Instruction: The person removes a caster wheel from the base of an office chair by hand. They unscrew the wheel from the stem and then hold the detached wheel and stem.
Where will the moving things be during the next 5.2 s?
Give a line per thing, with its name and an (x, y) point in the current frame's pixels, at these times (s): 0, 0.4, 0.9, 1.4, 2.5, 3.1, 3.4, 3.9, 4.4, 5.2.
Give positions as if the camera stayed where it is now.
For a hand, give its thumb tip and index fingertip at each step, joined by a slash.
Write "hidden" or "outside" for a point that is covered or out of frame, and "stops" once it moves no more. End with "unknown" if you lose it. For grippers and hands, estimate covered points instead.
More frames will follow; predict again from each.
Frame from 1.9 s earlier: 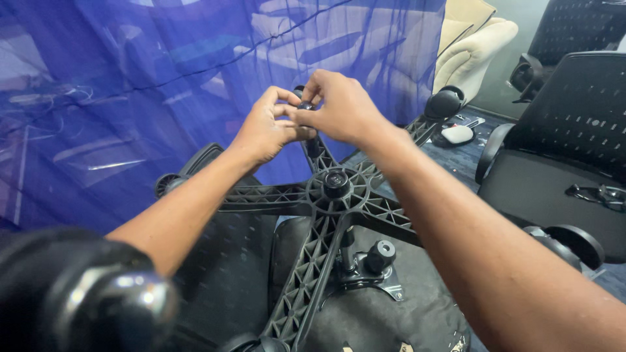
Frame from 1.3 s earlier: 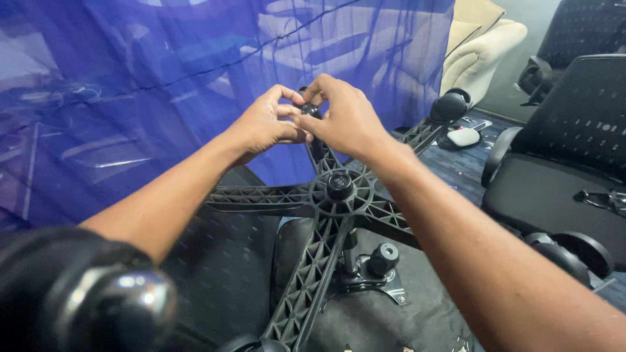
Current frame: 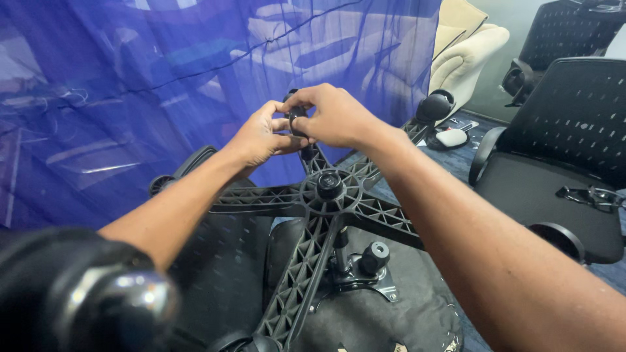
black caster wheel with stem: (298, 119) (301, 114) (301, 117) (303, 119) (303, 116) (305, 117) (310, 110) (308, 116) (305, 116) (307, 108)
left hand: (299, 142)/(294, 115) (307, 138)/(307, 123) (307, 144)/(307, 122) (302, 137)/(303, 117) (298, 137)/(295, 112) (301, 141)/(307, 122) (314, 138)/(306, 119) (316, 142)/(312, 119) (306, 137)/(299, 115) (320, 132)/(306, 113)
right hand: (294, 124)/(285, 107) (289, 118)/(314, 107) (285, 120)/(305, 104) (298, 114)/(301, 105) (298, 119)/(291, 112) (298, 125)/(298, 106) (294, 114)/(319, 99) (296, 112)/(308, 106) (300, 112)/(300, 106) (298, 111)/(317, 96)

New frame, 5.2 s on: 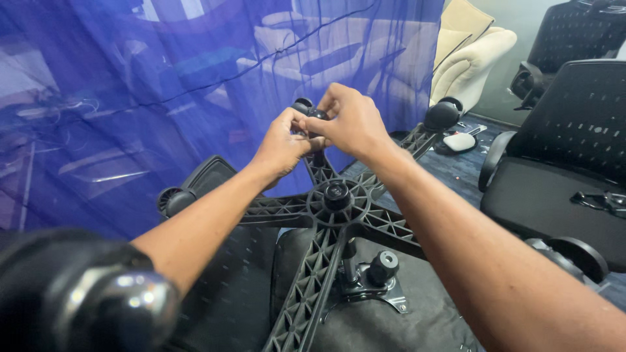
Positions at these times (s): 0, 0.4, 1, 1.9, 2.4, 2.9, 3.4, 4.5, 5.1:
black caster wheel with stem: (315, 120) (312, 127) (310, 126) (314, 123) (309, 127) (306, 129) (305, 128) (309, 132) (311, 131)
left hand: (327, 143)/(313, 124) (318, 151)/(310, 127) (318, 146)/(311, 128) (316, 146)/(313, 118) (317, 148)/(318, 130) (314, 149)/(314, 129) (314, 153)/(306, 126) (318, 153)/(321, 136) (320, 148)/(324, 140)
right hand: (306, 123)/(324, 108) (297, 132)/(317, 120) (300, 124)/(313, 112) (296, 129)/(297, 113) (301, 133)/(310, 117) (290, 130)/(314, 118) (291, 132)/(307, 114) (305, 130)/(304, 118) (312, 121)/(308, 113)

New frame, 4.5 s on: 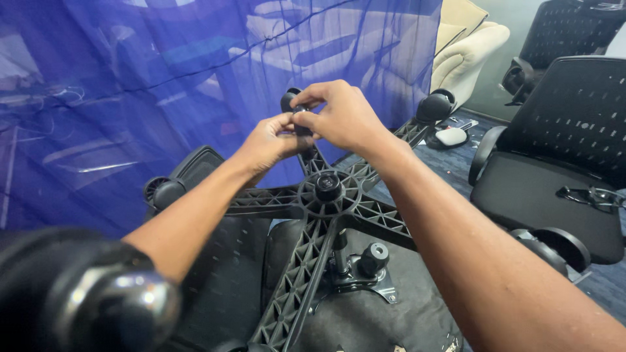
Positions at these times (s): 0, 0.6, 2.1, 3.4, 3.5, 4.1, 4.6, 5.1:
black caster wheel with stem: (301, 119) (303, 118) (310, 110) (308, 113) (308, 113) (310, 112) (308, 114) (310, 118)
left hand: (310, 141)/(313, 124) (313, 137)/(317, 129) (320, 137)/(311, 124) (310, 130)/(302, 108) (316, 135)/(308, 114) (319, 135)/(311, 115) (308, 132)/(304, 107) (307, 132)/(310, 115)
right hand: (297, 117)/(296, 105) (304, 108)/(300, 100) (295, 111)/(315, 96) (308, 108)/(302, 97) (298, 106)/(309, 98) (298, 108)/(311, 97) (302, 115)/(301, 104) (307, 110)/(296, 106)

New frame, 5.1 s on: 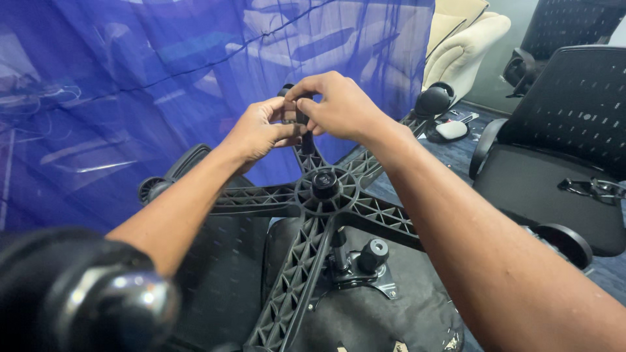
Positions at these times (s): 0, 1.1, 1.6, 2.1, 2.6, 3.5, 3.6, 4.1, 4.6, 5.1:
left hand: (301, 128)/(303, 110) (303, 133)/(297, 110) (312, 129)/(305, 114) (318, 132)/(304, 112) (303, 129)/(296, 113) (310, 132)/(298, 121) (306, 131)/(297, 116) (308, 128)/(293, 112) (310, 139)/(302, 109) (306, 127)/(308, 118)
right hand: (299, 105)/(288, 102) (285, 107)/(300, 95) (285, 107)/(309, 96) (284, 100)/(311, 96) (297, 107)/(291, 99) (286, 111)/(291, 93) (283, 114)/(302, 95) (285, 111)/(298, 100) (287, 117)/(295, 101) (302, 104)/(296, 95)

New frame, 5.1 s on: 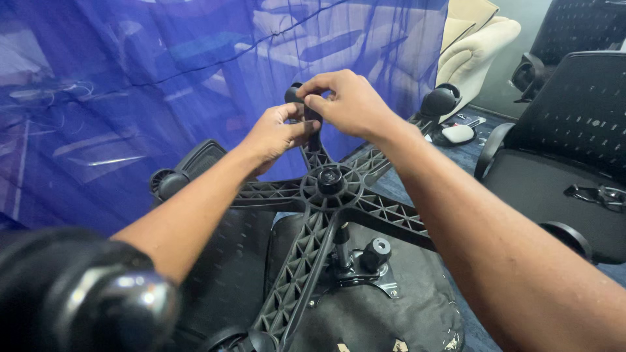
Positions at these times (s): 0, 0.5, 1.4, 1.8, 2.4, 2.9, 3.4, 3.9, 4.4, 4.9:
left hand: (314, 125)/(315, 116) (325, 126)/(309, 109) (324, 126)/(311, 108) (314, 121)/(307, 106) (312, 126)/(304, 109) (312, 126)/(310, 98) (317, 128)/(307, 112) (317, 133)/(311, 115) (317, 131)/(307, 114) (315, 135)/(317, 118)
right hand: (311, 103)/(305, 93) (294, 105)/(301, 95) (301, 103)/(314, 97) (306, 102)/(298, 92) (307, 107)/(296, 96) (300, 105)/(295, 91) (300, 104)/(317, 93) (289, 111)/(315, 101) (295, 104)/(322, 97) (298, 108)/(300, 94)

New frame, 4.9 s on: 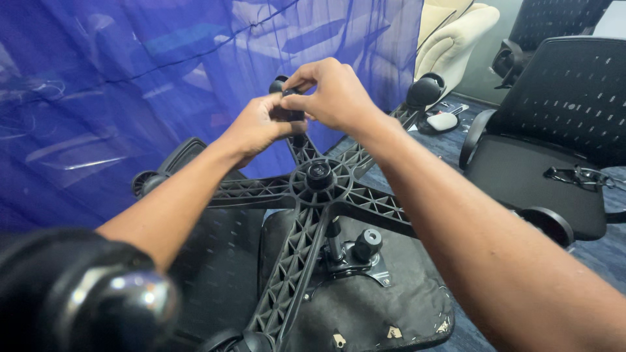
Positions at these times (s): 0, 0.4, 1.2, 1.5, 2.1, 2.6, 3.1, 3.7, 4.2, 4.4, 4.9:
left hand: (304, 128)/(305, 111) (300, 121)/(295, 101) (295, 118)/(297, 98) (303, 117)/(298, 100) (297, 118)/(298, 105) (303, 116)/(302, 101) (297, 118)/(309, 95) (309, 109)/(303, 91) (298, 106)/(306, 93) (299, 99)/(291, 88) (301, 103)/(300, 81)
right hand: (285, 101)/(287, 86) (282, 94)/(279, 80) (293, 95)/(291, 80) (281, 93)/(312, 85) (274, 95)/(301, 88) (285, 100)/(311, 95) (299, 135)/(299, 128) (290, 141)/(300, 130) (289, 129)/(293, 116) (288, 123)/(313, 112) (289, 130)/(306, 116)

